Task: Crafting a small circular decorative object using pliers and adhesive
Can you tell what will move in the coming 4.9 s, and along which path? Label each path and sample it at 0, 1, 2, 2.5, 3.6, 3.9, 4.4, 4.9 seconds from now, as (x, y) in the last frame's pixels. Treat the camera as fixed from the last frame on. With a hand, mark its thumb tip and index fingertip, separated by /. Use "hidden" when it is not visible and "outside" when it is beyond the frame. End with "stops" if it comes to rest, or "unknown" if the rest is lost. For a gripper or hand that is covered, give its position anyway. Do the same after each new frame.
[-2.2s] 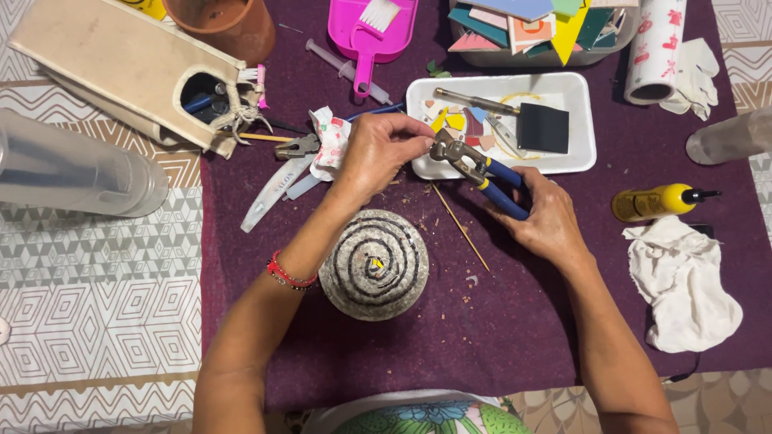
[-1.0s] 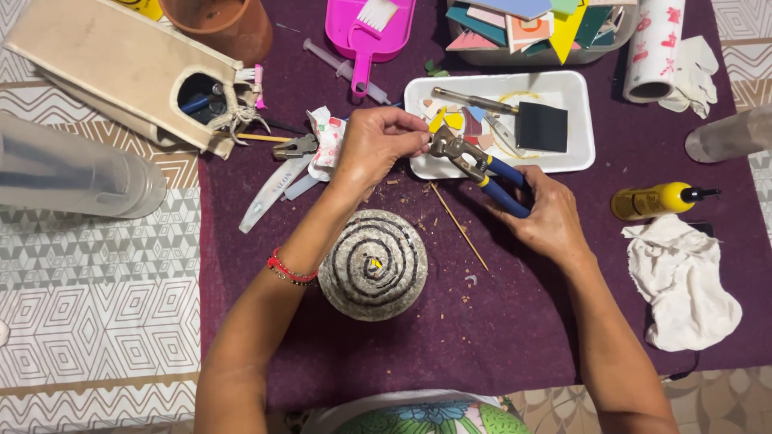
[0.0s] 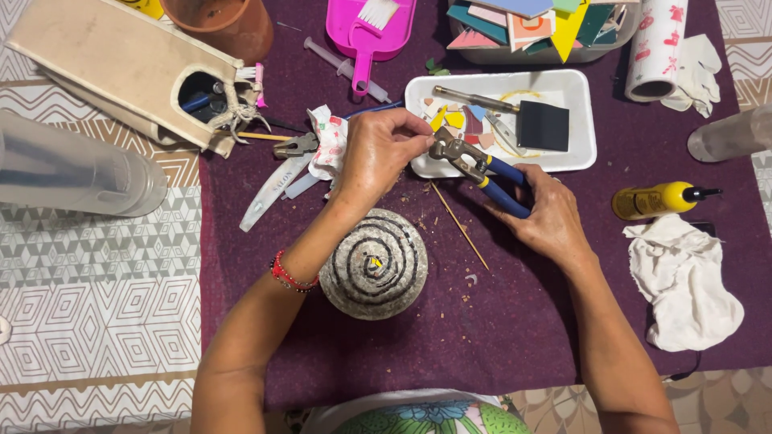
blue-handled tile nippers: (479, 169) (498, 155) (484, 166) (483, 170) (484, 176) (483, 179) (535, 152) (473, 186)
left hand: (427, 142)/(431, 129) (423, 134)/(427, 122) (424, 143)/(421, 117) (430, 137)/(428, 112) (427, 144)/(440, 114) (426, 141)/(428, 102) (426, 153)/(445, 140) (418, 188)/(428, 195)
right hand: (485, 211)/(508, 173) (496, 194)/(516, 175) (488, 206)/(509, 177) (486, 211)/(501, 178) (487, 214)/(491, 188) (486, 212)/(491, 190) (513, 194)/(522, 180) (483, 236)/(490, 206)

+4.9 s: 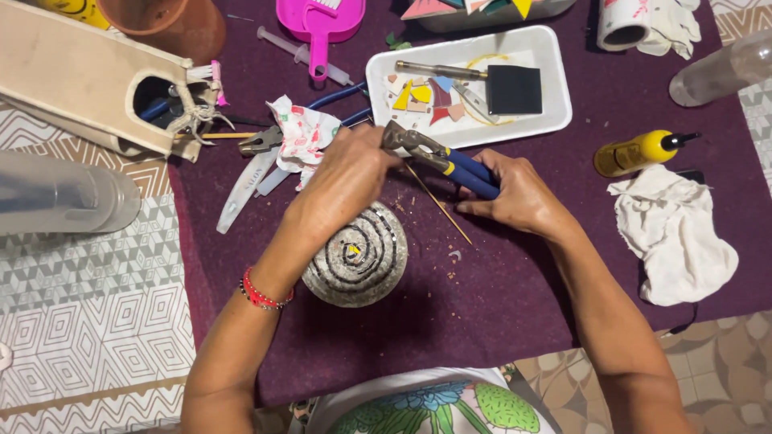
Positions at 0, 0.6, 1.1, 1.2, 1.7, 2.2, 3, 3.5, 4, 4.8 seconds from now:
blue-handled tile nippers: (444, 160) (448, 130) (449, 71) (455, 70) (490, 109) (444, 149) (445, 145) (446, 146) (447, 145) (434, 151)
left hand: (386, 169)/(398, 175) (352, 157)/(360, 159) (365, 175)/(365, 175) (365, 173)/(364, 171) (366, 152)/(374, 151) (377, 126)/(374, 110) (372, 124)/(368, 102) (370, 116)/(370, 101) (365, 112)/(363, 90) (371, 135)/(371, 117)
right hand: (460, 210)/(464, 179) (463, 179)/(466, 151) (427, 127)/(439, 106) (431, 125)/(447, 105) (465, 158)/(476, 138) (455, 191)/(456, 160) (460, 188)/(455, 160) (460, 190)/(456, 161) (460, 189)/(456, 160) (467, 195)/(460, 154)

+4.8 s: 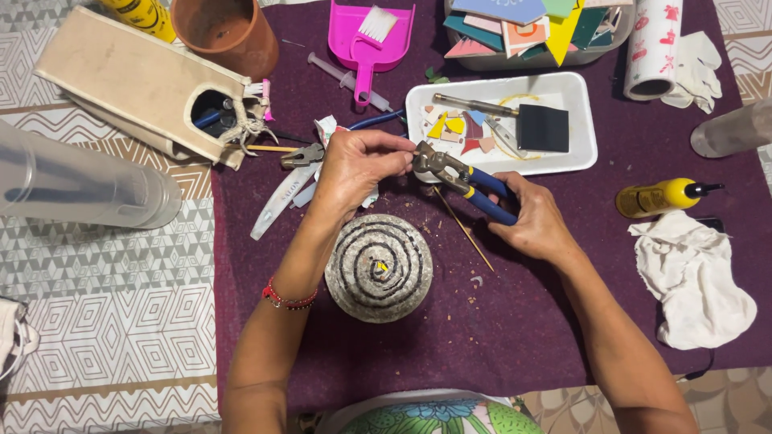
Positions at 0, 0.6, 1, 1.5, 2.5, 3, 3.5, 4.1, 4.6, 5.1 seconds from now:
blue-handled tile nippers: (464, 180) (463, 183) (464, 184) (479, 172) (467, 184) (468, 183) (468, 184) (479, 176) stops
left hand: (410, 161)/(411, 144) (410, 164)/(415, 151) (409, 164)/(413, 151) (409, 159)/(412, 145) (414, 162)/(413, 149) (413, 163)/(413, 152) (416, 166)/(416, 156) (412, 161)/(414, 145) (406, 150)/(406, 136) (421, 151)/(411, 128)

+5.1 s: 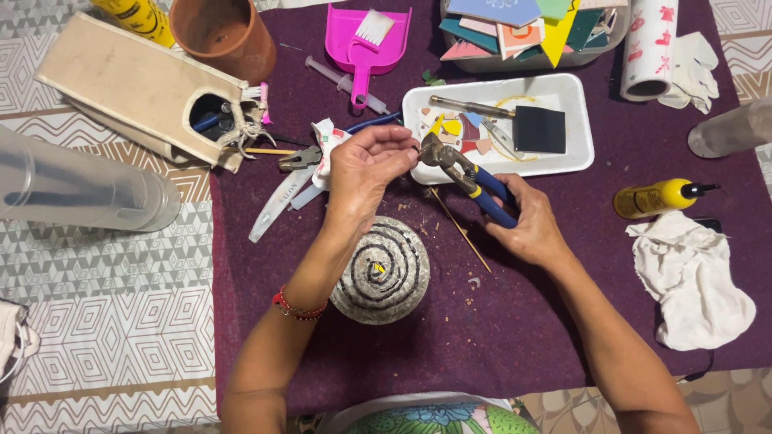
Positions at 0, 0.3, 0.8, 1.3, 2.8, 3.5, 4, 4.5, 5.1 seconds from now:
blue-handled tile nippers: (472, 180) (469, 178) (470, 176) (471, 176) (484, 169) (487, 164) (473, 174) stops
left hand: (417, 154)/(408, 131) (420, 154)/(413, 138) (419, 153)/(414, 137) (421, 153)/(417, 137) stops

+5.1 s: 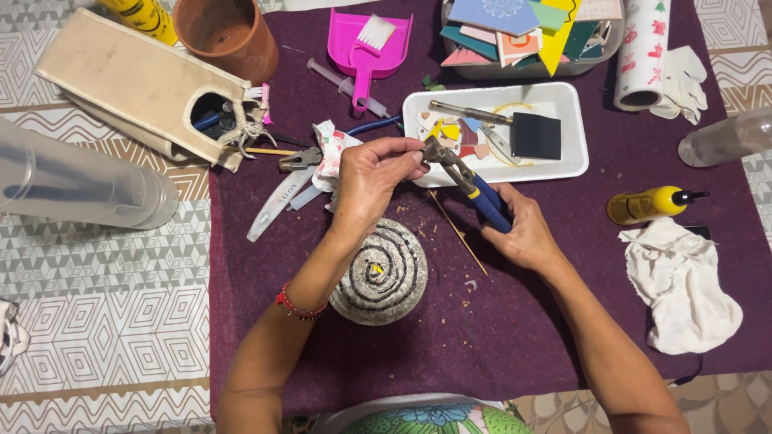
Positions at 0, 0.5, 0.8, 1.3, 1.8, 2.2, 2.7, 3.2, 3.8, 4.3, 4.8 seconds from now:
blue-handled tile nippers: (470, 182) (495, 168) (502, 166) (504, 164) (503, 163) (520, 158) (523, 156) (520, 154) (503, 160) (507, 158) (539, 144)
left hand: (421, 155)/(422, 143) (416, 150)/(417, 134) (415, 153)/(423, 152) (402, 191)/(407, 194) (414, 194)/(424, 204) (413, 201)/(412, 211) (427, 221)/(430, 222) (442, 206)/(439, 205) (447, 195)/(447, 190) (438, 178)/(438, 175) (488, 197)/(494, 199)
right hand: (485, 229)/(479, 201) (496, 212)/(499, 184) (497, 210)/(504, 181) (496, 210)/(503, 181) (498, 211)/(503, 181) (504, 203)/(511, 178) (499, 201)/(508, 180) (502, 198)/(507, 179) (492, 206)/(496, 182) (495, 204)/(499, 182) (519, 190)/(525, 169)

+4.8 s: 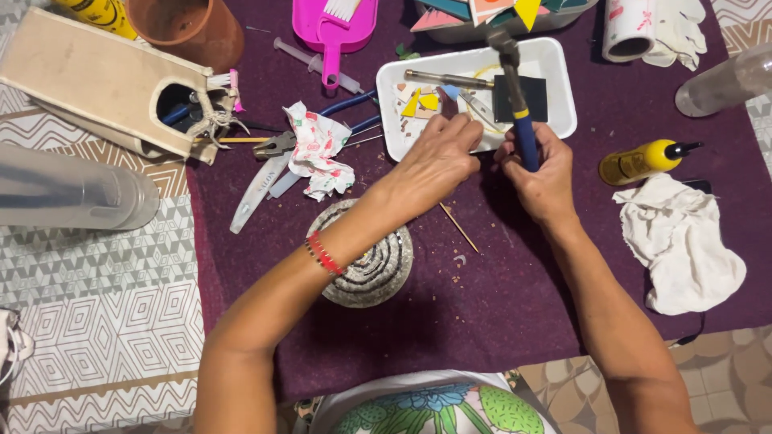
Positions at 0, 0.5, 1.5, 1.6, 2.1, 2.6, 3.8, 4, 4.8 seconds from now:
blue-handled tile nippers: (519, 107) (504, 115) (462, 199) (462, 199) (463, 201) (463, 200) (463, 201) (463, 200) (462, 195)
left hand: (468, 169)/(474, 171) (452, 144)/(450, 138) (289, 256)/(291, 256) (288, 254)/(290, 257) (294, 253)/(296, 256) (293, 254)/(297, 255) (297, 252)/(298, 250) (297, 250)/(299, 250) (281, 255)/(275, 228)
right hand: (502, 159)/(507, 136) (498, 164)/(503, 142) (466, 246)/(498, 191) (467, 247)/(500, 190) (466, 249)/(500, 191) (466, 248)/(499, 191) (465, 247)/(498, 191) (467, 250)/(500, 191) (472, 254)/(468, 244)

